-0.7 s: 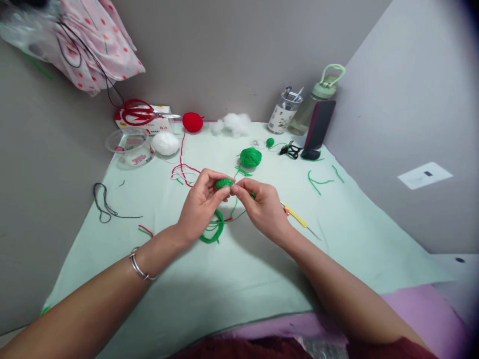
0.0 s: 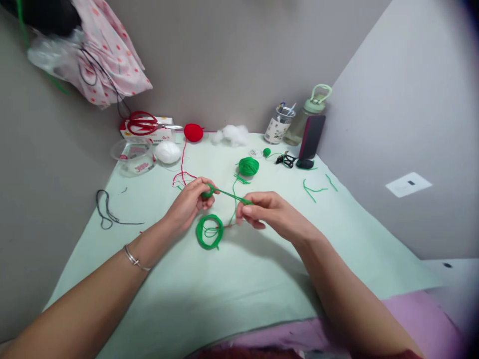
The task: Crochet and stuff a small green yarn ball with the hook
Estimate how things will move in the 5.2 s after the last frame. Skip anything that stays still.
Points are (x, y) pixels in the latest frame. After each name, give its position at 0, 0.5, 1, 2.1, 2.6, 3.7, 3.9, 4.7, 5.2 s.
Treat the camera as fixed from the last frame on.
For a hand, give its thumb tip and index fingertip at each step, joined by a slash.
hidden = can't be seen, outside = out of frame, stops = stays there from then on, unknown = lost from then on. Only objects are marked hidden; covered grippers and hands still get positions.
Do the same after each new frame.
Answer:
small green crocheted ball: (209, 190) (197, 186) (193, 186) (225, 212) (229, 215) (233, 209) (236, 210) (274, 203) (338, 319)
yellow-handled crochet hook: (292, 223) (292, 223) (292, 223) (284, 185) (272, 188) (263, 208) (264, 208) (306, 200) (396, 323)
loose green working yarn: (234, 196) (254, 248) hidden (231, 281) (231, 281) (231, 281) (231, 281) (222, 221) (254, 246)
left hand: (214, 190)/(214, 189) (203, 185)/(201, 183) (198, 184)/(195, 181) (234, 209)/(232, 212) (238, 214)/(237, 215) (237, 200)/(236, 203) (239, 203)/(241, 198) (216, 141)/(211, 190) (305, 299)/(314, 285)
right hand: (237, 209)/(235, 219) (308, 323)/(319, 357) unknown

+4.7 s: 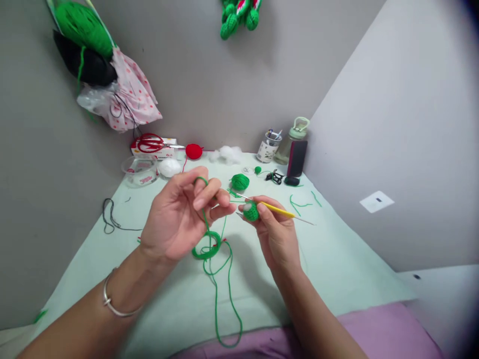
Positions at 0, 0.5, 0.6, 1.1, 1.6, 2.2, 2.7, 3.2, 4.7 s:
small green crocheted ball: (251, 211) (283, 292) (279, 291) (249, 274) (244, 280) (245, 284) (243, 287) (248, 283) (245, 288)
yellow-handled crochet hook: (276, 209) (321, 291) (316, 293) (285, 291) (311, 295) (310, 295) (305, 301) (303, 294) (309, 289)
loose green working yarn: (207, 221) (233, 244) (232, 248) (230, 249) (228, 254) (229, 257) (228, 259) (235, 250) (231, 257)
left hand: (203, 165)/(197, 196) (263, 280)/(270, 270) (264, 285)/(267, 252) (255, 279)/(240, 243) (245, 276)/(238, 267) (246, 279)/(242, 272) (246, 281)/(240, 279) (252, 286)/(242, 240) (247, 278)/(250, 276)
right hand: (256, 202)/(255, 200) (293, 286)/(291, 276) (290, 284)/(285, 274) (254, 270)/(255, 267) (276, 279)/(268, 283) (274, 280)/(263, 286) (264, 285)/(256, 294) (269, 280)/(261, 285) (280, 277)/(267, 282)

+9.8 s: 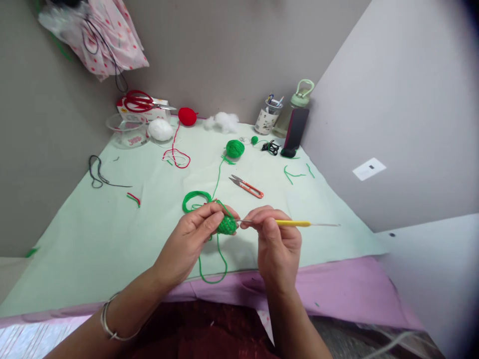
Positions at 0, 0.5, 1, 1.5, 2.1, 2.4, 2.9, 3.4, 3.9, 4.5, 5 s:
small green crocheted ball: (227, 225) (227, 225) (234, 224) (236, 226) (231, 227) (233, 230) (246, 220) (257, 231) (252, 228) (252, 217) (249, 222)
yellow-handled crochet hook: (290, 223) (288, 223) (288, 223) (293, 231) (289, 234) (278, 231) (275, 218) (277, 209) (274, 211) (290, 224) (287, 246)
loose green working yarn: (223, 206) (223, 206) (228, 204) (227, 205) (226, 206) (221, 202) (228, 192) (160, 199) (211, 232) (224, 197) (228, 211)
left hand: (228, 209)/(239, 217) (228, 208)/(239, 216) (237, 217)/(241, 202) (238, 217)/(242, 208) (231, 217)/(239, 205) (237, 229)/(230, 190) (239, 218)/(236, 196) (183, 152)/(182, 164) (222, 177)/(210, 206) (240, 221)/(239, 204) (248, 233)/(247, 194)
right hand: (266, 216)/(253, 224) (264, 215)/(252, 223) (263, 213)/(253, 217) (261, 216)/(254, 215) (254, 219)/(246, 219) (246, 224)/(241, 220) (255, 212)/(252, 207) (264, 210)/(259, 212) (263, 208)/(258, 209) (265, 209)/(262, 206) (260, 217)/(260, 213)

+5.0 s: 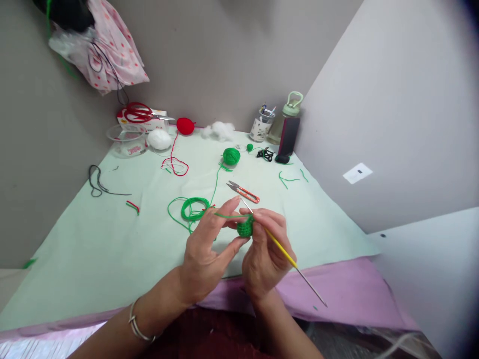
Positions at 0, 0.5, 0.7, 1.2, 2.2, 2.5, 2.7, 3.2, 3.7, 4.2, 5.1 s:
small green crocheted ball: (245, 226) (240, 227) (237, 227) (237, 229) (237, 234) (236, 235) (235, 235) (235, 235) (233, 237) (231, 226) (234, 235)
yellow-handled crochet hook: (280, 247) (277, 239) (282, 239) (283, 223) (297, 214) (299, 215) (301, 213) (297, 210) (298, 216) (278, 285) (301, 256)
loose green working yarn: (225, 216) (222, 203) (222, 202) (225, 205) (231, 211) (231, 212) (231, 214) (231, 214) (233, 217) (220, 205) (224, 211)
left hand: (244, 237)/(242, 200) (244, 234)/(230, 187) (243, 235)/(228, 183) (240, 236)/(235, 192) (238, 239)/(252, 217) (232, 239)/(247, 232) (230, 238)/(245, 232) (226, 236)/(246, 228) (225, 236)/(250, 239) (235, 230)/(229, 188) (238, 245)/(233, 195)
right hand: (255, 221)/(254, 218) (253, 220)/(250, 216) (256, 221)/(252, 218) (263, 216)/(257, 217) (275, 219)/(265, 223) (274, 221)/(264, 225) (276, 222)/(263, 227) (271, 219)/(258, 225) (265, 229)/(252, 235) (247, 244)/(235, 238) (259, 239)/(247, 235)

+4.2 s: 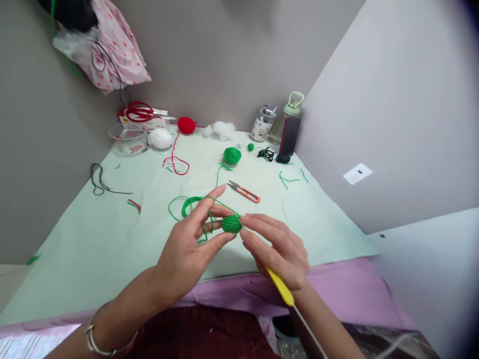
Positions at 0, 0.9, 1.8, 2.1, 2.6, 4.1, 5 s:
small green crocheted ball: (231, 224) (235, 233) (224, 247) (234, 243) stops
yellow-handled crochet hook: (278, 282) (300, 253) (286, 227) (289, 248) (278, 270) (292, 221) (293, 265)
loose green working yarn: (221, 203) (224, 209) (228, 224) (231, 220) stops
left hand: (236, 228)/(230, 187) (238, 242)/(234, 194) (215, 259)/(241, 220) (238, 255)/(245, 211) (238, 245)/(241, 208) (235, 252)/(245, 211) (235, 241)/(241, 209)
right hand: (247, 242)/(235, 236) (259, 237)/(247, 232) (267, 230)/(259, 237) (256, 238)/(247, 234) (247, 240)/(242, 232) (268, 229)/(255, 235) (257, 243)/(248, 237)

